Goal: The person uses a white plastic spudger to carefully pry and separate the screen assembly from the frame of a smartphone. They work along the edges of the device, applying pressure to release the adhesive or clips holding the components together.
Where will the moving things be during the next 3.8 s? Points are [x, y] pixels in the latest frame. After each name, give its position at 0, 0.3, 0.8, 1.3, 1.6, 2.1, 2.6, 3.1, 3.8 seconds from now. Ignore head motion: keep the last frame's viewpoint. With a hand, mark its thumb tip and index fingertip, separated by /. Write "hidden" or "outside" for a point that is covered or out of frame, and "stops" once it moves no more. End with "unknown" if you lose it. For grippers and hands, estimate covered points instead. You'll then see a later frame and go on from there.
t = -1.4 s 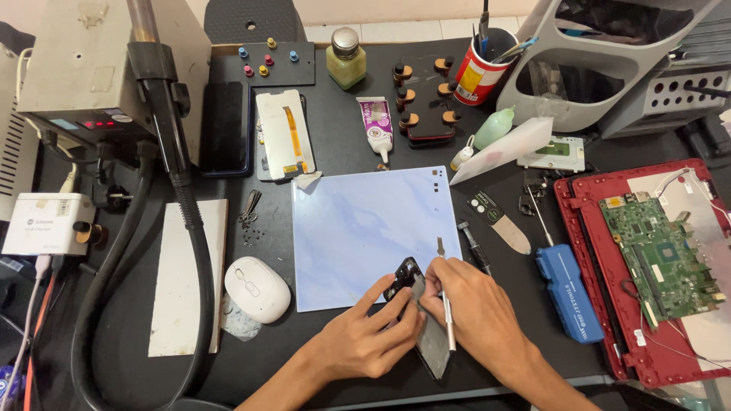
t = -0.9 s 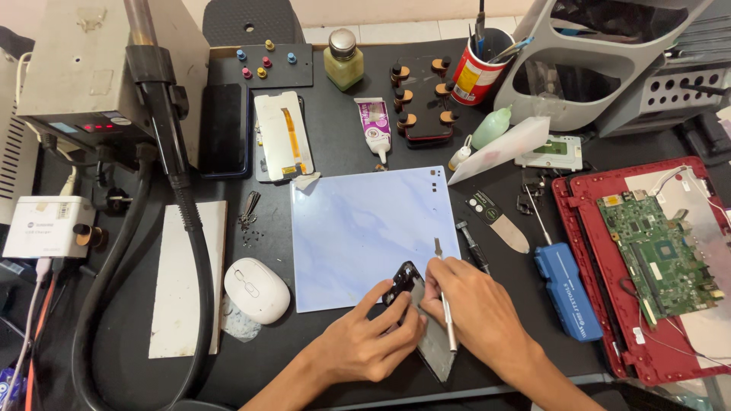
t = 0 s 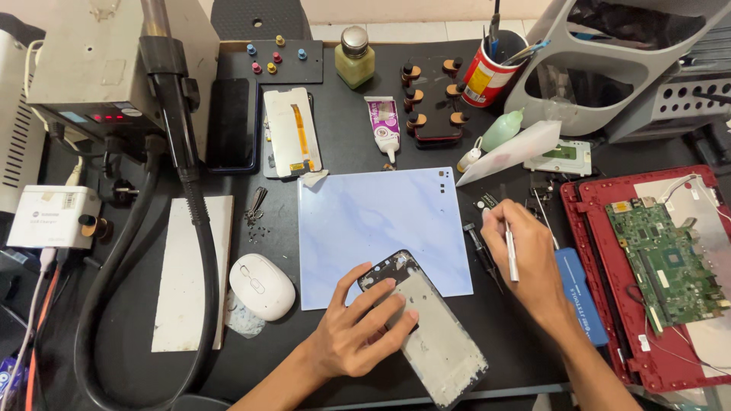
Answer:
black and silver smartphone frame: [423, 326] [422, 324] [423, 319] [422, 317] [425, 332] stops
silver-white craft knife pry tool: [509, 240] [500, 268] [471, 290] [461, 297] [480, 269] [464, 281] [457, 280] [469, 275] [504, 237]
left hand: [403, 317]/[411, 312] [407, 320]/[414, 315] [411, 326]/[422, 317] [393, 312]/[412, 310] [400, 322]/[410, 321] [419, 317]/[399, 329] [417, 323]/[408, 328] [414, 326]/[407, 332] [415, 325]/[406, 336]
right hand: [485, 217]/[495, 224] [460, 257]/[456, 248] [435, 285]/[437, 281] [434, 282]/[440, 277] [447, 257]/[436, 250] [438, 267]/[437, 257] [439, 267]/[437, 260] [444, 262]/[446, 257] [476, 225]/[480, 215]

